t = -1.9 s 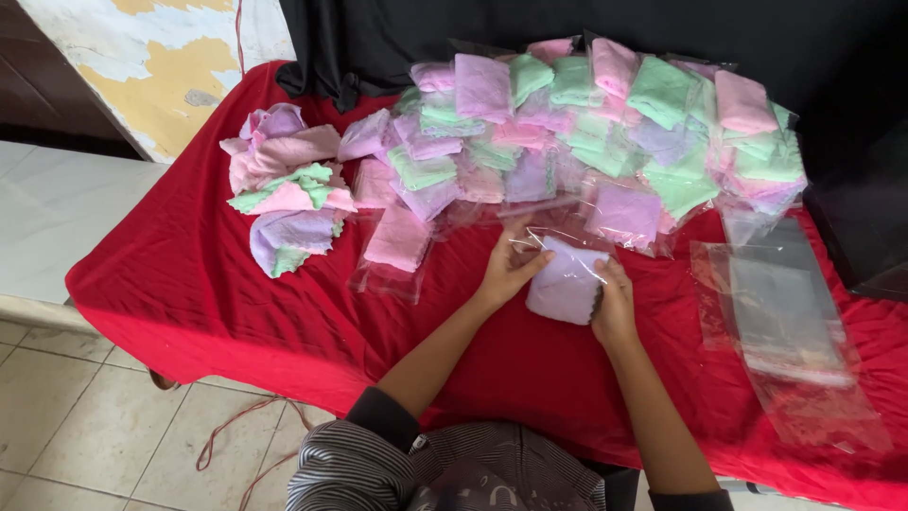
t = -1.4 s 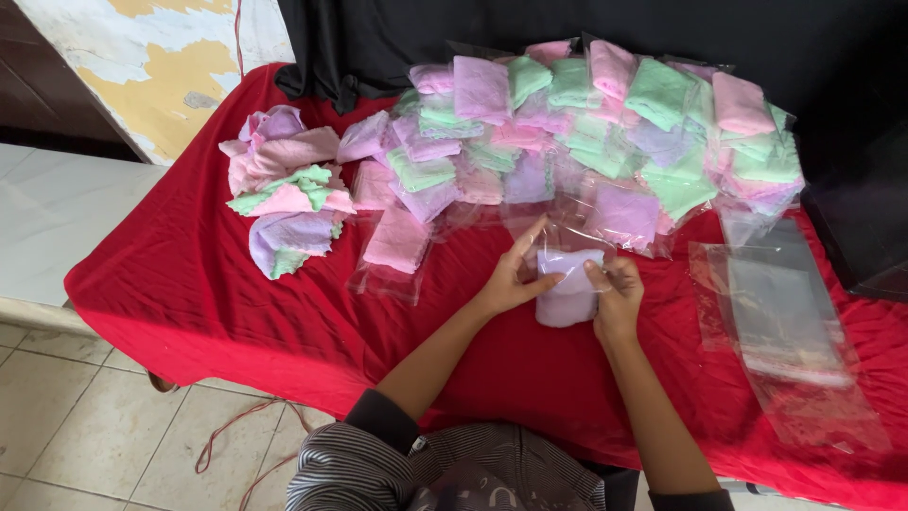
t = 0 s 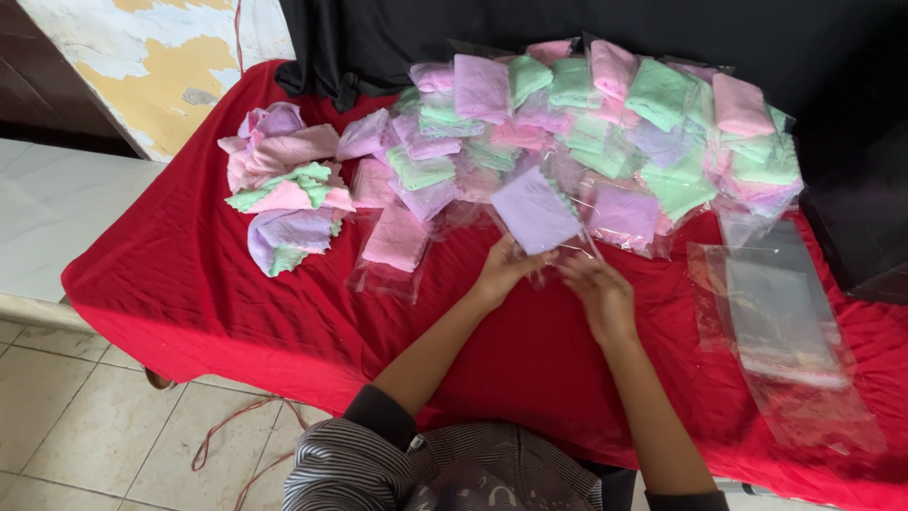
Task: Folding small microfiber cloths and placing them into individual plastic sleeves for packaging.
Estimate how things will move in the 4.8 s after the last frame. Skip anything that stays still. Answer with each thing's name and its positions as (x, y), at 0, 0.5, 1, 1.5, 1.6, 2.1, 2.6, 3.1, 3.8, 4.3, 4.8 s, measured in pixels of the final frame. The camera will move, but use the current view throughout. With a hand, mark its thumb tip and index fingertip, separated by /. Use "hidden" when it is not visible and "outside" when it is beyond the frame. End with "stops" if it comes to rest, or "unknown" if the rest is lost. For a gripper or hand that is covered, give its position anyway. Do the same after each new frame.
folded lavender cloth: (535, 212) (570, 238) (566, 89) (541, 55) (533, 59) (528, 67) stops
clear plastic sleeve: (543, 220) (570, 249) (566, 104) (540, 60) (533, 63) (528, 74) stops
green and pink two-sided cloth: (285, 189) (285, 189) (285, 189) (285, 189) (285, 189) (285, 189) (305, 194) (332, 163) (531, 293) (528, 269) (574, 302)
left hand: (552, 255)/(539, 237) (554, 272)/(547, 242) (549, 129)/(527, 104) (530, 73)/(535, 69) (523, 81)/(529, 84) (376, 117)/(373, 101) (320, 160)/(303, 159) (368, 68)/(345, 74) (632, 285)/(610, 263) (544, 203)/(522, 193) (501, 221)/(492, 216)
right hand: (590, 267)/(581, 256) (575, 268)/(590, 257) (589, 269)/(602, 251) (584, 273)/(590, 253) (586, 273)/(590, 254) (583, 276)/(585, 259) (581, 276)/(580, 260) (576, 279)/(575, 264) (540, 323)/(551, 274) (594, 322)/(602, 305) (669, 263)/(674, 257)

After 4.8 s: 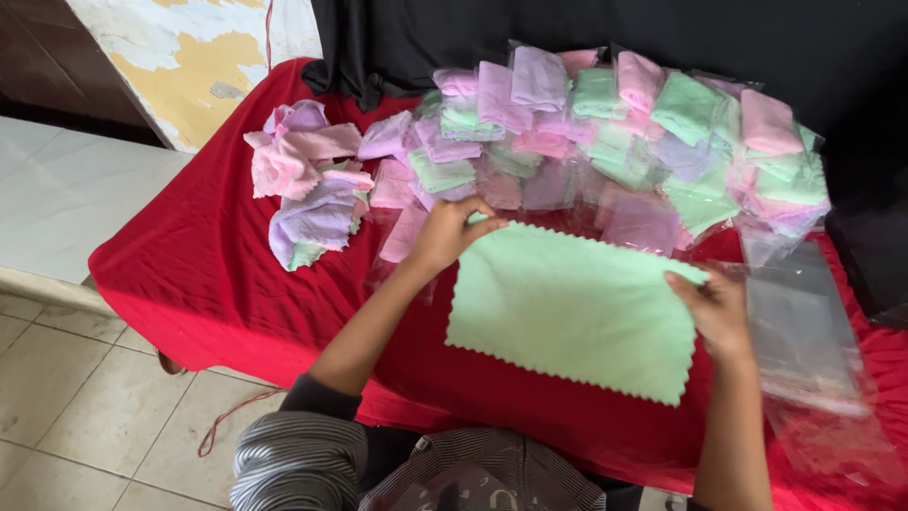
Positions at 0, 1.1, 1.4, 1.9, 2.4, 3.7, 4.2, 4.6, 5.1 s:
green and pink two-sided cloth: (573, 309) (557, 306) (558, 304) (561, 307) (564, 309) (579, 330) (559, 317) (557, 311) (556, 309)
left hand: (505, 227)/(496, 222) (554, 329)/(558, 295) (515, 319)/(520, 289) (558, 309)/(568, 276) (500, 320)/(513, 289) (480, 248)/(486, 241) (502, 244)/(506, 220) (556, 308)/(563, 282) (544, 317)/(544, 288)
right hand: (669, 276)/(675, 270) (572, 329)/(567, 303) (607, 336)/(605, 307) (567, 309)/(569, 279) (640, 334)/(646, 311) (723, 316)/(728, 310) (638, 277)/(659, 261) (568, 299)/(572, 272) (566, 313)/(568, 290)

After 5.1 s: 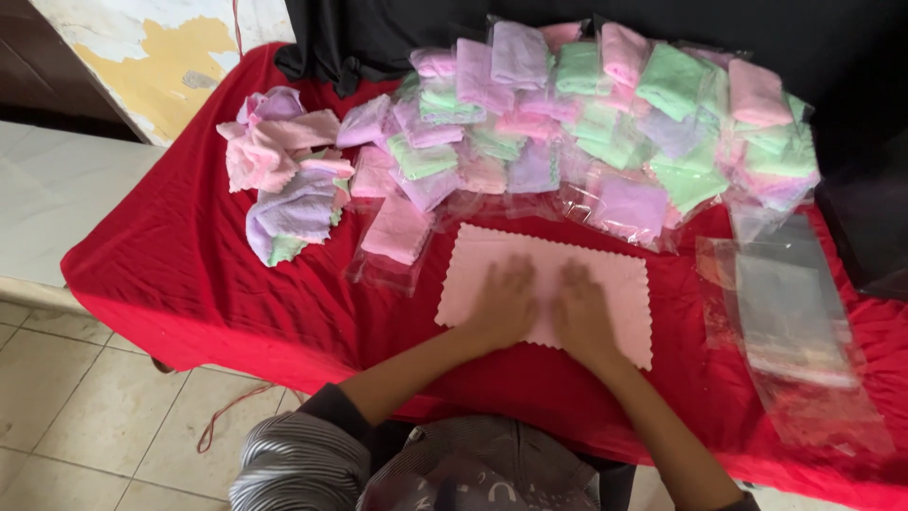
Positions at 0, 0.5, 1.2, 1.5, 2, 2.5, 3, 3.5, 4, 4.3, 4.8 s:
green and pink two-sided cloth: (546, 294) (549, 295) (566, 297) (577, 299) (578, 299) (578, 300) (578, 300) (547, 297) stops
left hand: (534, 303)/(533, 273) (478, 297)/(472, 266) (517, 283)/(515, 243) (578, 314)/(576, 268) (529, 309)/(540, 258) (523, 347)/(552, 250) (532, 333)/(552, 247) (548, 260)/(535, 246) (522, 279)/(526, 243) (542, 329)/(547, 274) (491, 321)/(534, 301)
right hand: (556, 298)/(558, 274) (606, 316)/(618, 291) (566, 275)/(553, 271) (576, 269)/(570, 271) (575, 297)/(586, 267) (539, 282)/(542, 259) (625, 286)/(651, 255) (549, 262)/(571, 230) (560, 263)/(548, 247) (537, 295)/(554, 257) (576, 341)/(567, 302)

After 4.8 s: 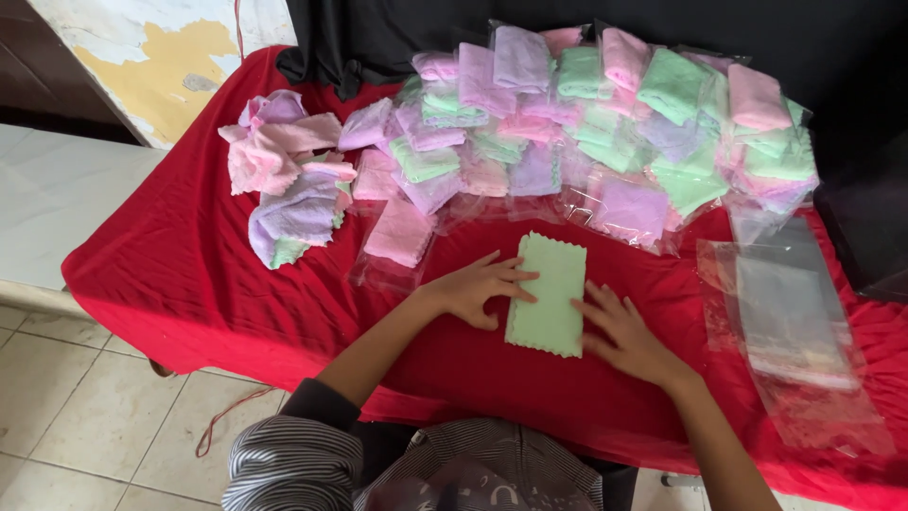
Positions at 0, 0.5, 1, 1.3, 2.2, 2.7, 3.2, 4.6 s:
green and pink two-sided cloth: (546, 294) (553, 283) (555, 260) (555, 261) (553, 265) (553, 279) (553, 279) (578, 267)
clear plastic sleeve: (736, 295) (736, 295) (736, 295) (736, 295) (736, 295) (736, 295) (692, 279) (523, 215)
left hand: (494, 321)/(537, 301) (522, 290)/(522, 290) (534, 256)/(528, 244) (546, 285)/(559, 263) (527, 250)/(519, 228) (545, 293)/(565, 275) (574, 278)/(570, 263) (524, 219)/(514, 195)
right hand: (579, 341)/(570, 303) (575, 345)/(564, 303) (575, 261)/(582, 267) (593, 262)/(593, 246) (584, 263)/(598, 245) (648, 269)/(668, 284) (660, 263)/(683, 282) (597, 257)/(603, 247)

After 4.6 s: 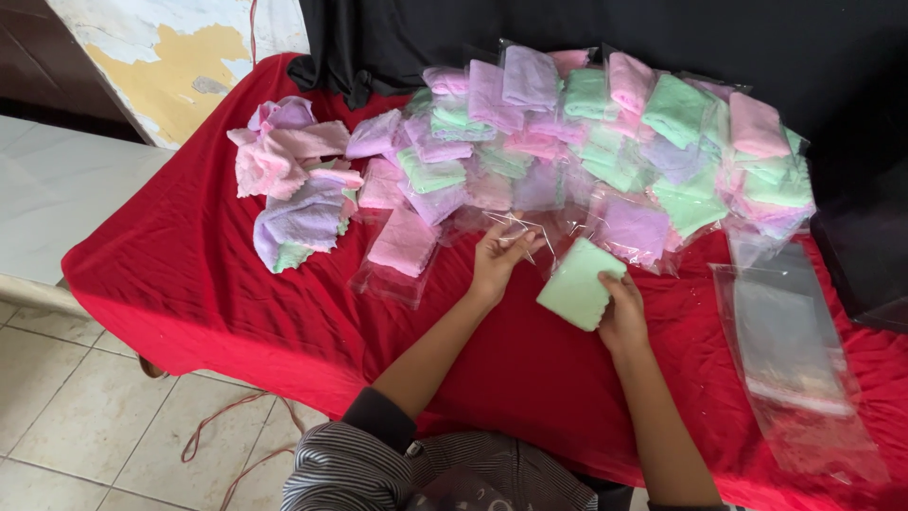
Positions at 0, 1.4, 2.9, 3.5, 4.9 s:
green and pink two-sided cloth: (582, 284) (572, 285) (545, 219) (574, 207) (563, 88)
clear plastic sleeve: (532, 231) (556, 236) (547, 224) (572, 217) (562, 97)
left hand: (532, 234)/(521, 211) (558, 271)/(552, 241) (552, 260)/(543, 241) (572, 245)/(563, 206) (363, 188)/(350, 167)
right hand: (601, 275)/(607, 265) (595, 271)/(601, 264) (586, 281)/(585, 267) (611, 265)/(612, 256) (602, 272)/(598, 261)

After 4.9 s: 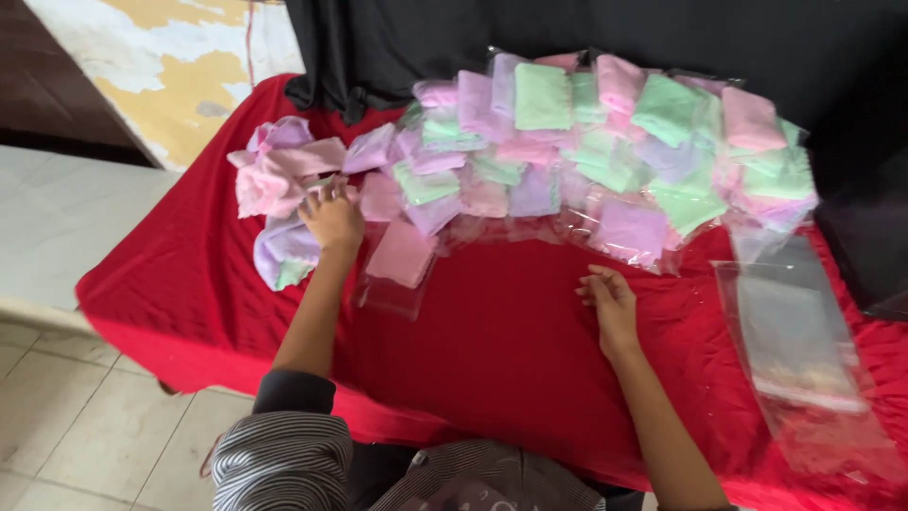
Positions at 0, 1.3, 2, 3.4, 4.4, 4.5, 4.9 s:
lavender scalloped cloth: (288, 246) (282, 153) (274, 203) (517, 290) (554, 310) stops
left hand: (356, 204)/(342, 185) (289, 143)/(292, 137) (292, 136)/(296, 64) (449, 270)/(440, 252) (481, 309)/(489, 246) (481, 313)/(488, 247) (508, 286)/(511, 263)
right hand: (595, 278)/(590, 267) (594, 279)/(590, 267) (594, 282)/(589, 270) (598, 301)/(588, 273) (633, 337)/(639, 281) (630, 341)/(639, 286) (626, 304)/(634, 275)

